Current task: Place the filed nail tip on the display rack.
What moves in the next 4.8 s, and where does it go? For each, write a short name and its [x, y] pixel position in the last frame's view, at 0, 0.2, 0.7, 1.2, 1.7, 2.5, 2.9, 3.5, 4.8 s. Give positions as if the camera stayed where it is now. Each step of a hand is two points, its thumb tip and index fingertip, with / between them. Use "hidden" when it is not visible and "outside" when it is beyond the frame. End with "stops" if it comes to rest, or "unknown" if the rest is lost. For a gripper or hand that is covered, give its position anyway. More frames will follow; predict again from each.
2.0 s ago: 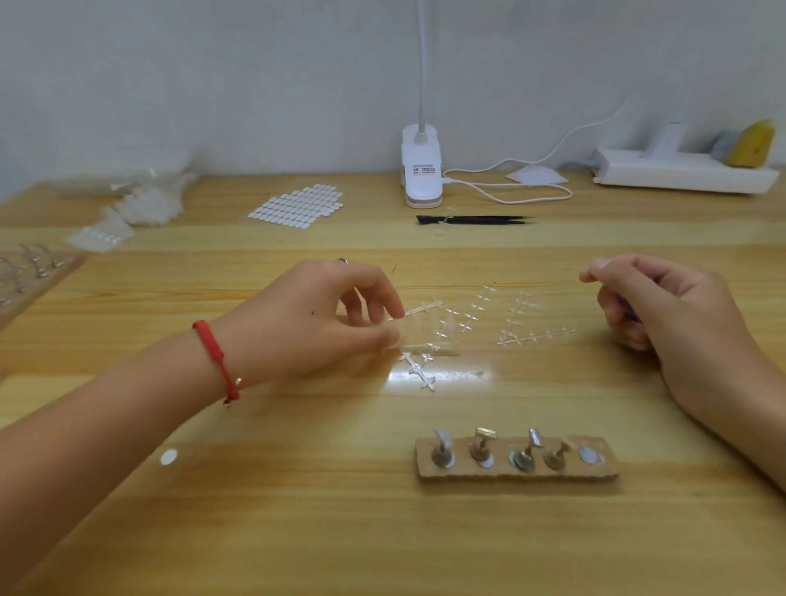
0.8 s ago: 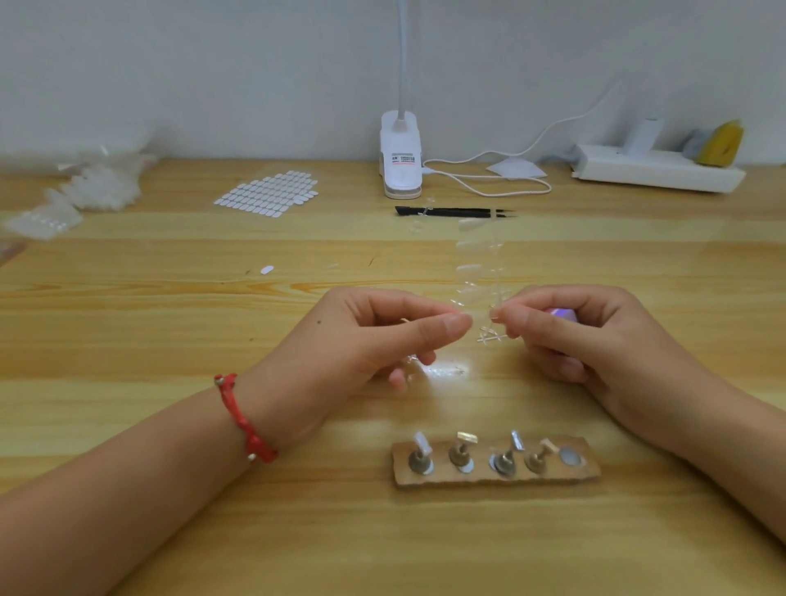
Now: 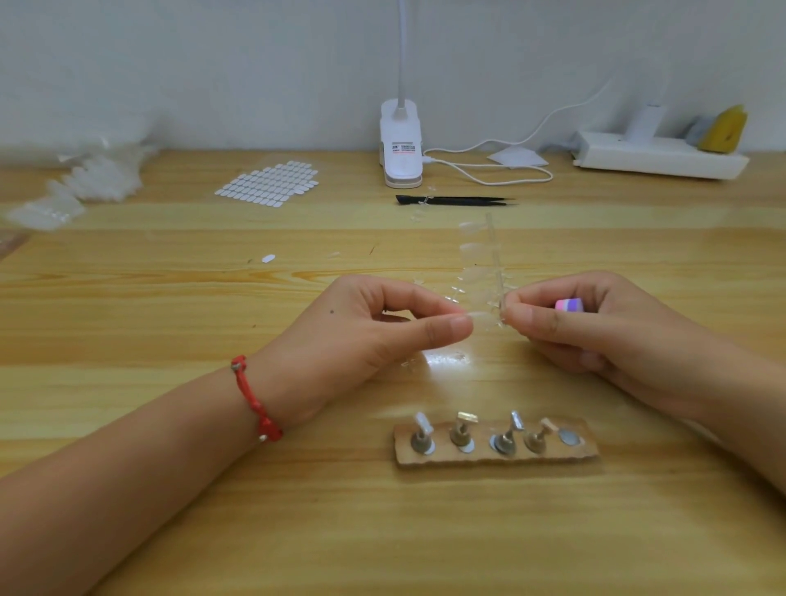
purple and pink nail buffer block: [569, 306] [566, 307] [566, 299] [560, 304] [550, 302] [474, 326] [484, 310] [482, 332] [480, 313]
clear false nail tip: [483, 318] [482, 320] [483, 316] [484, 320] [455, 280] [462, 306] [469, 319] [464, 312] [462, 305]
clear plastic strip of nail tips: [483, 267] [483, 267] [478, 263] [468, 272] [436, 346] stops
left hand: [484, 329]/[482, 324] [485, 330]/[484, 321] [481, 324]/[475, 323] [487, 336]/[475, 339] [455, 295]/[448, 306] [448, 300]/[454, 324] [455, 310]/[461, 333] [454, 312]/[446, 335] [455, 302]/[459, 326]
right hand: [513, 321]/[492, 334] [506, 328]/[488, 335] [512, 318]/[507, 330] [499, 317]/[490, 323] [551, 269]/[477, 270] [492, 324]/[451, 286] [501, 307]/[458, 279] [496, 319]/[450, 292] [505, 314]/[468, 278]

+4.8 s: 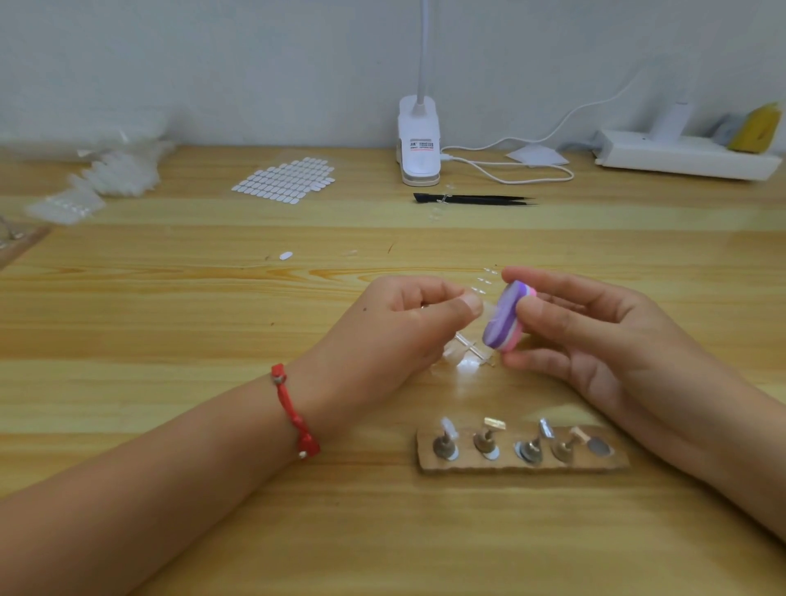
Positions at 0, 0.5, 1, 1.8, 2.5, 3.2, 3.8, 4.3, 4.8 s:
purple and pink nail buffer block: [508, 316] [502, 322] [500, 328] [506, 311] [517, 295] [495, 328] [520, 292] [513, 299] [490, 329]
clear false nail tip: [488, 307] [486, 305] [481, 303] [468, 291] [479, 307] [477, 302] [484, 309] [483, 301] [479, 296]
left hand: [480, 303]/[485, 329] [479, 296]/[487, 323] [473, 295]/[474, 321] [461, 284]/[466, 308] [470, 295]/[471, 317] [467, 293]/[469, 312] [473, 298]/[474, 318] [472, 291]/[472, 311] [469, 289]/[472, 307]
right hand: [536, 317]/[495, 279] [530, 320]/[492, 286] [532, 325]/[493, 289] [536, 314]/[496, 277] [542, 300]/[505, 267] [520, 327]/[486, 284] [538, 303]/[504, 267] [537, 304]/[502, 266] [500, 344]/[484, 292]

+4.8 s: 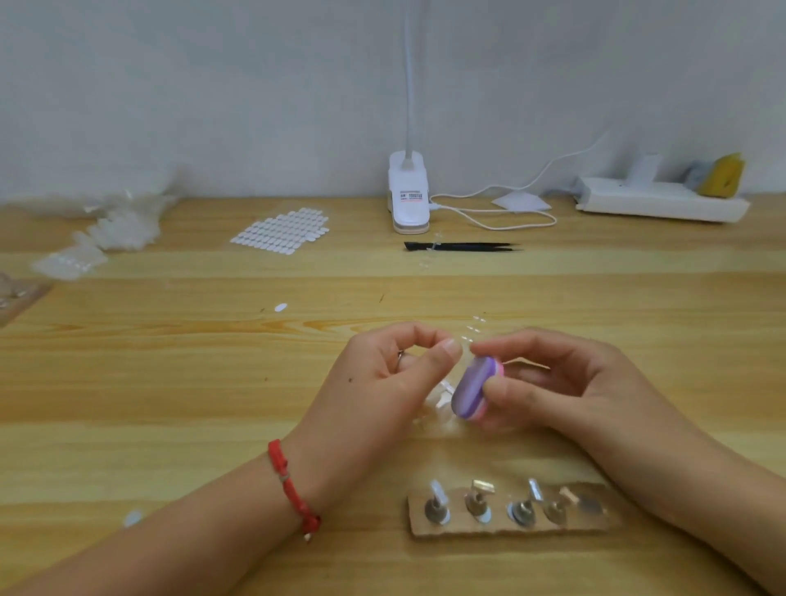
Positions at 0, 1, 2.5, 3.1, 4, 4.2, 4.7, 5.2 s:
purple and pink nail buffer block: [476, 387] [498, 346] [516, 329] [485, 373] [498, 355] [519, 327] [502, 347] [498, 349]
left hand: [456, 345]/[459, 363] [457, 341]/[463, 359] [459, 342]/[465, 359] [458, 341]/[462, 360] [455, 336]/[458, 355] [461, 340]/[463, 359] [450, 330]/[458, 342] [455, 339]/[457, 354]
right hand: [485, 403]/[469, 349] [524, 363]/[497, 319] [539, 349]/[511, 299] [498, 389]/[483, 330] [530, 370]/[498, 322] [546, 346]/[516, 311] [532, 369]/[508, 327] [531, 370]/[510, 328]

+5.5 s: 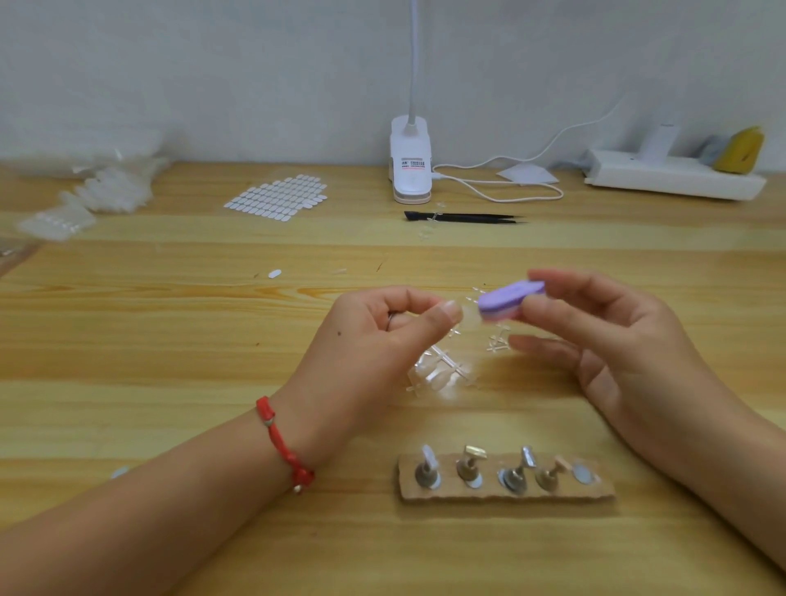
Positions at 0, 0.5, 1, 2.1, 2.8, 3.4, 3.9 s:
purple and pink nail buffer block: [511, 300] [493, 319] [471, 350] [503, 323] [468, 379] [514, 296] [513, 293]
clear false nail tip: [467, 313] [467, 310] [471, 319] [489, 341] [462, 302] [478, 321] [480, 317]
left hand: [456, 307]/[457, 324] [454, 304]/[456, 323] [455, 305]/[463, 321] [477, 325]/[478, 344] [454, 297]/[459, 311] [465, 309]/[469, 325] [468, 308]/[470, 322]
right hand: [544, 326]/[522, 284] [521, 341]/[505, 301] [481, 386]/[478, 326] [534, 330]/[497, 282] [485, 388]/[466, 339] [546, 314]/[514, 280] [548, 316]/[518, 278]

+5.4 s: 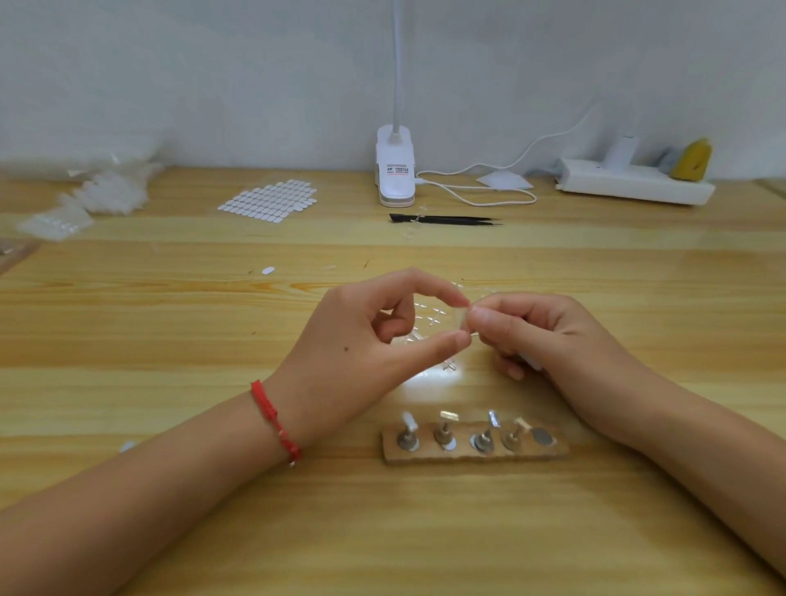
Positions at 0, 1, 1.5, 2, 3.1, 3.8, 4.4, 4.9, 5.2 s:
purple and pink nail buffer block: [531, 361] hidden hidden hidden hidden hidden [537, 322] [532, 316] [523, 330]
clear false nail tip: [462, 320] [410, 395] [406, 413] [405, 419] [404, 422] [397, 426] stops
clear plastic strip of nail tips: [435, 356] [435, 356] [435, 356] [435, 356] [435, 356] [435, 356] [435, 356] [424, 316] [419, 314]
left hand: [472, 334]/[468, 304] [429, 436]/[408, 394] [429, 453]/[409, 406] [427, 457]/[401, 413] [433, 452]/[412, 419] [419, 489]/[399, 450] [438, 376]/[400, 294] [442, 348]/[418, 289] [435, 335]/[422, 284]
right hand: [469, 311]/[454, 342] [485, 303]/[474, 332] [492, 307]/[473, 332] [489, 310]/[475, 335] [486, 309]/[474, 336] [485, 309]/[472, 336] [480, 315]/[480, 340] [479, 309]/[459, 319] [437, 337]/[450, 346]

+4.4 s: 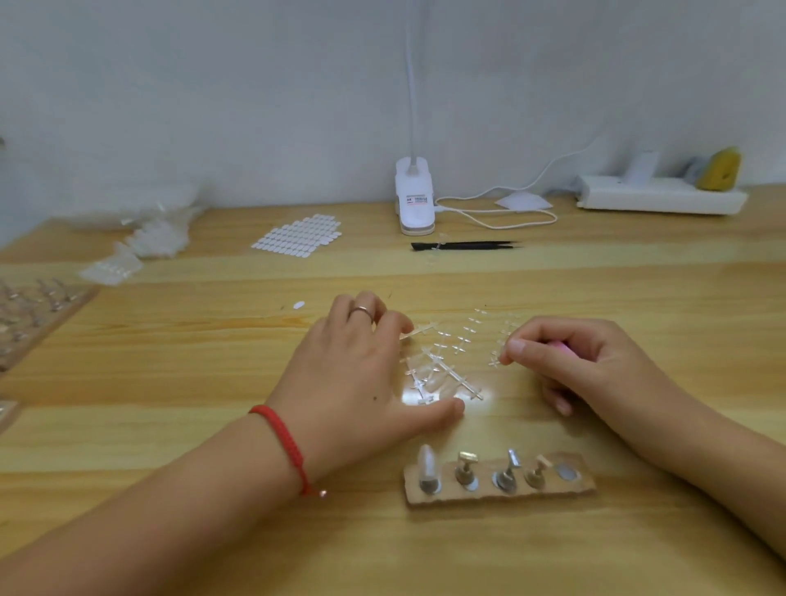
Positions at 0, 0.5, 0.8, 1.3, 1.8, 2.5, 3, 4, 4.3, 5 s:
purple and pink nail buffer block: [562, 350] [556, 346] [547, 361] [552, 361] [540, 350] [552, 344] [549, 351] [546, 354] [547, 356] [484, 349]
clear plastic strip of nail tips: [447, 379] [449, 348] [445, 347] [395, 357] [456, 350] [479, 330] [472, 316] [465, 326] [466, 331] hidden
clear false nail tip: hidden hidden hidden hidden hidden [474, 353] [469, 345] [476, 361] [456, 337] [468, 340]
left hand: [465, 407]/[425, 324] [468, 379]/[442, 320] [460, 366]/[445, 316] [414, 378]/[405, 339] [462, 349]/[445, 295] [482, 366]/[466, 362] [466, 349]/[464, 351] [473, 367]/[464, 365] [462, 345]/[444, 351] [461, 340]/[459, 353]
right hand: [504, 344]/[505, 370] [502, 341]/[483, 350] [462, 370]/[476, 377] [489, 368]/[486, 377] [479, 344]/[465, 372] [496, 333]/[487, 355] [485, 351]/[482, 357] [486, 356]/[493, 371] [475, 359]/[482, 361] [502, 356]/[467, 320]

